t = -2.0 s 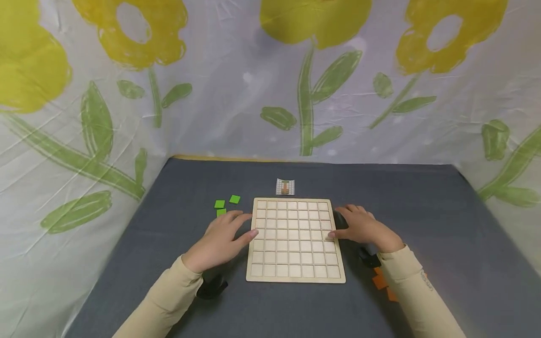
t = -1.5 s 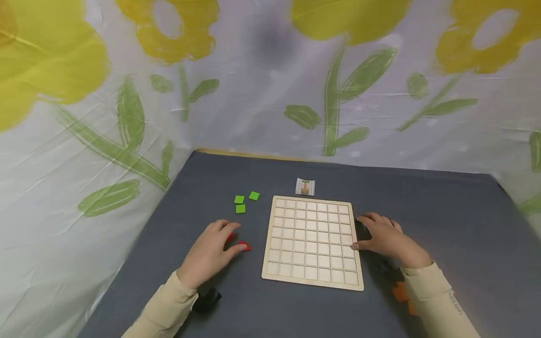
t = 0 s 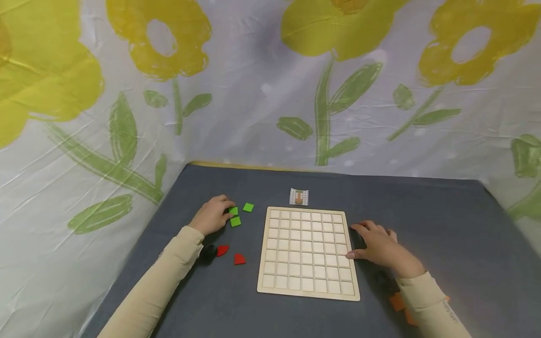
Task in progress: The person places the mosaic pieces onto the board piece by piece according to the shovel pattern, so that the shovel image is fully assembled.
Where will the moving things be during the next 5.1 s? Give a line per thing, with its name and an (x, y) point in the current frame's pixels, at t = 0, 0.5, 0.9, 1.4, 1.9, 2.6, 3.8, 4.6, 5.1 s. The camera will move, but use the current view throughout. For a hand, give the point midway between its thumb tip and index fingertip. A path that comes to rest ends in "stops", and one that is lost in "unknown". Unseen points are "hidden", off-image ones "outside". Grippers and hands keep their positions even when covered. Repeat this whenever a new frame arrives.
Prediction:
green square tile: (233, 211) (241, 200) (269, 194) (295, 205) (296, 212) stops
left hand: (231, 211) (238, 201) (265, 194) (290, 206) (292, 213) (292, 215) (250, 202) (247, 207) (247, 207)

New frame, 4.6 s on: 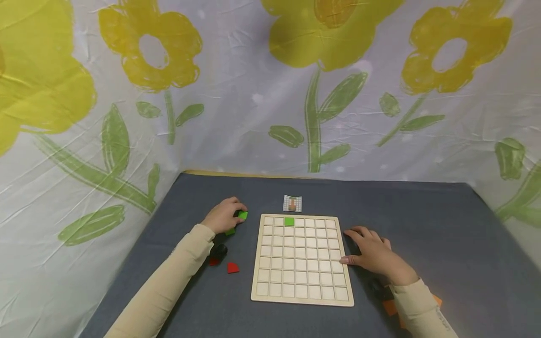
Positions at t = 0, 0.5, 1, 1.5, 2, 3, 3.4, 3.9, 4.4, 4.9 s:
green square tile: (243, 216) (243, 215) (249, 212) (261, 209) (283, 207) (300, 220) stops
left hand: (241, 215) (241, 215) (248, 212) (259, 209) (280, 207) (296, 219) (297, 220) (297, 220) (297, 220) (291, 219)

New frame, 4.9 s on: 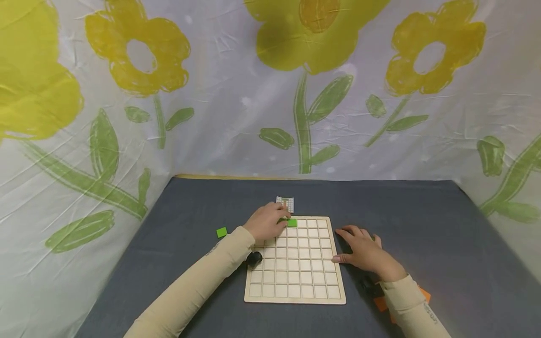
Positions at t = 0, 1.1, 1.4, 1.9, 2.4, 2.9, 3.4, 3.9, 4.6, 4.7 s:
green square tile: (221, 232) (221, 232) (221, 233) (222, 233) (228, 224) (246, 211) (265, 207) (281, 204) (299, 211) (300, 212)
left hand: (283, 220) (232, 230) (222, 231) (221, 232) (227, 223) (244, 212) (263, 208) (280, 206) (295, 211) (297, 212)

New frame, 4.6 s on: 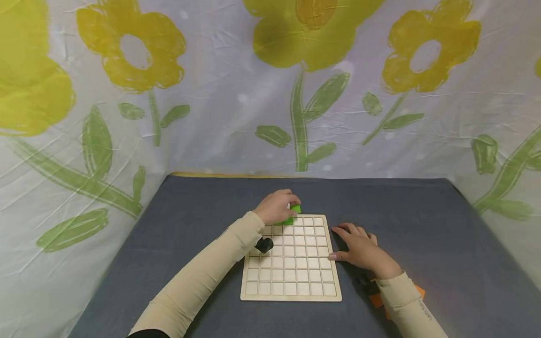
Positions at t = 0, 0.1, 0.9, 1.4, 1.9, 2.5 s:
green square tile: (296, 209) (297, 210) (299, 220) stops
left hand: (292, 209) (293, 210) (295, 221) (296, 221) (286, 218) (248, 239)

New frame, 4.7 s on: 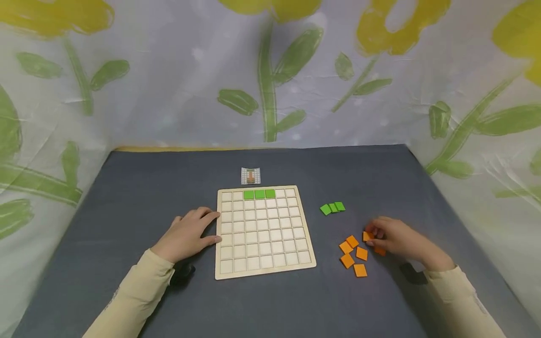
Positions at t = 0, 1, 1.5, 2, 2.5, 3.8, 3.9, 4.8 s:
orange square tile: (368, 237) (338, 217) (319, 206) (297, 202) (272, 204) (259, 204) stops
right hand: (358, 237) (329, 218) (315, 211) (291, 206) (268, 207) (253, 208) stops

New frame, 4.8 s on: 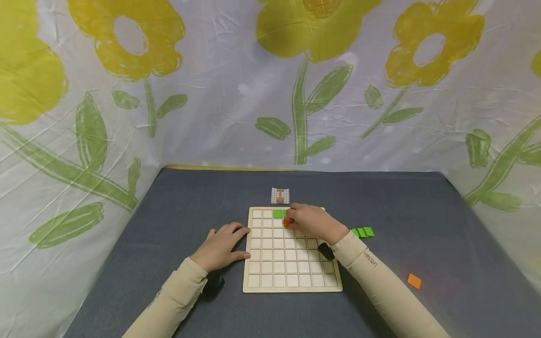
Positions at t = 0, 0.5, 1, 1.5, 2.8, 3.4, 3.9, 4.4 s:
orange square tile: (381, 269) (381, 269) (381, 269) (381, 269) (382, 266) (381, 265) (366, 245) (338, 232)
right hand: (283, 225) (291, 224) (322, 235) (348, 248) (369, 266) (369, 265) (354, 245) (329, 234)

